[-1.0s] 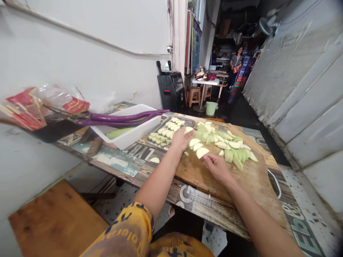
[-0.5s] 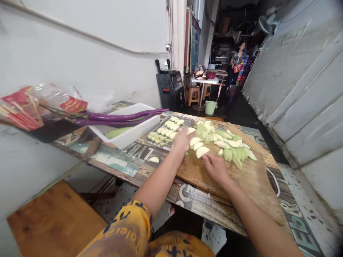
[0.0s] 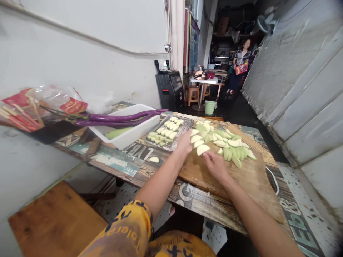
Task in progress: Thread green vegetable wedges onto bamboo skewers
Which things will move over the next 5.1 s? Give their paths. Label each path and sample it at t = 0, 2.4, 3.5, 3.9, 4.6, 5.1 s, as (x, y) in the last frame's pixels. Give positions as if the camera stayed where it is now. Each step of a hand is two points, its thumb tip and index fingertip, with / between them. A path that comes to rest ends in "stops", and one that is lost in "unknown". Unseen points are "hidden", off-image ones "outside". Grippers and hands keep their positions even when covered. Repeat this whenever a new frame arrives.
bamboo skewer loaded with green wedges: (199, 143) (187, 142) stops
bamboo skewer: hidden hidden (271, 123) (272, 126) (264, 126) (263, 126)
left hand: (193, 129)/(195, 130) (222, 166)/(220, 169) (227, 159)/(229, 149) (231, 162)/(227, 152) unknown
right hand: (205, 154)/(201, 157) (254, 148)/(255, 149) (254, 141)/(251, 140) (258, 141)/(249, 143) (253, 141)/(246, 144) (253, 141)/(246, 145)

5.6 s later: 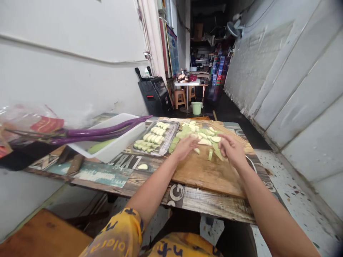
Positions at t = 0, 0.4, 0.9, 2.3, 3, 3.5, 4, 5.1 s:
bamboo skewer: (228, 148) (210, 174) (210, 174) (210, 176) (200, 169) (200, 172) hidden (226, 140)
large pale green vegetable wedge: (194, 140) (183, 133) (187, 134) (188, 135) (185, 135) (188, 136) (193, 139) (227, 131)
right hand: (221, 139)/(218, 136) (196, 155)/(192, 154) (197, 155)/(193, 153) (196, 154)/(193, 155) (189, 151)/(189, 153) (190, 150)/(189, 154) unknown

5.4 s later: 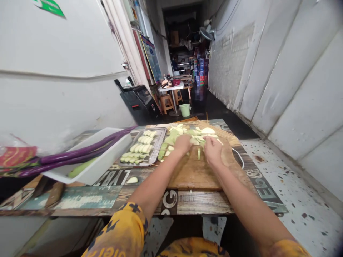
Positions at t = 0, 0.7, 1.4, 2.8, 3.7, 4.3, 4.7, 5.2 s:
bamboo skewer: (207, 140) (185, 158) (186, 159) (190, 165) (185, 161) (187, 162) (188, 164) (184, 161)
large pale green vegetable wedge: (208, 131) (177, 152) (178, 152) stops
pale green vegetable wedge: (194, 141) (164, 136) (161, 137) (167, 138) (165, 138) (169, 139) stops
left hand: (193, 143)/(193, 139) (162, 135)/(163, 134) (159, 136)/(160, 135) (166, 136)/(164, 137) (164, 136)/(161, 137) (168, 136)/(166, 138) stops
right hand: (207, 137)/(202, 138) (180, 158)/(178, 161) (182, 157)/(180, 161) (180, 157)/(180, 161) (183, 161)/(180, 165) (182, 160)/(181, 165) (179, 157)/(179, 162) (181, 161)/(180, 166)

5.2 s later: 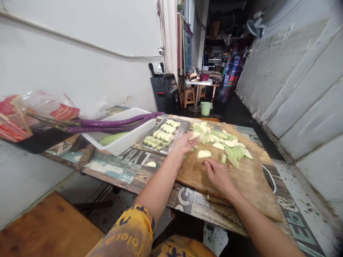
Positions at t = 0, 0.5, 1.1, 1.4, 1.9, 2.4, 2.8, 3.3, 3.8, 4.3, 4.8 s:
bamboo skewer: (208, 163) (208, 162) (210, 160) (210, 158) (231, 147) (244, 145) (237, 144) (204, 157) stops
large pale green vegetable wedge: (204, 154) (205, 154) (208, 151) (209, 150) (232, 140) (244, 138) (239, 138) (203, 155) stops
pale green vegetable wedge: (194, 136) (197, 137) (203, 140) (206, 142) (231, 131) (244, 130) (239, 129) (198, 147) stops
small pale green vegetable wedge: (223, 158) (223, 158) (223, 158) (223, 158) (223, 158) (227, 159) (233, 151) (191, 130) (190, 130) (190, 131) (195, 133)
left hand: (194, 132)/(192, 132) (197, 135)/(195, 134) (204, 137)/(202, 136) (205, 139)/(205, 138) (206, 152)/(214, 148) (224, 168)/(227, 154) (226, 156)/(226, 147) (188, 129)/(193, 128) (187, 129)/(192, 127) (187, 128)/(191, 127) (192, 129)/(193, 130)
right hand: (206, 162)/(202, 166) (208, 163)/(206, 166) (210, 161)/(209, 163) (211, 160)/(208, 162) (232, 148)/(225, 148) (244, 146)/(236, 145) (238, 147)/(230, 146) (206, 164)/(202, 167) stops

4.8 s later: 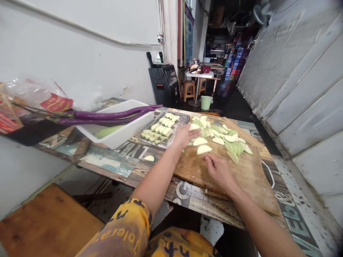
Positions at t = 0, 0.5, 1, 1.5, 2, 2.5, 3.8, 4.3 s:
pale green vegetable wedge: (200, 141) (198, 141) (198, 142) (199, 142) (200, 142) (201, 139) (205, 136) (200, 135)
left hand: (192, 123)/(193, 124) (192, 123)/(192, 125) (190, 123)/(190, 125) (193, 125)/(193, 126) (194, 127)/(195, 128) (199, 127)/(201, 128) (204, 129)/(209, 132) (200, 130)/(202, 130)
right hand: (207, 158)/(202, 160) (206, 159)/(202, 162) (205, 160)/(201, 164) (205, 159)/(203, 165) (206, 159)/(202, 163) (207, 157)/(203, 159) (211, 153)/(208, 154) (208, 156)/(205, 160)

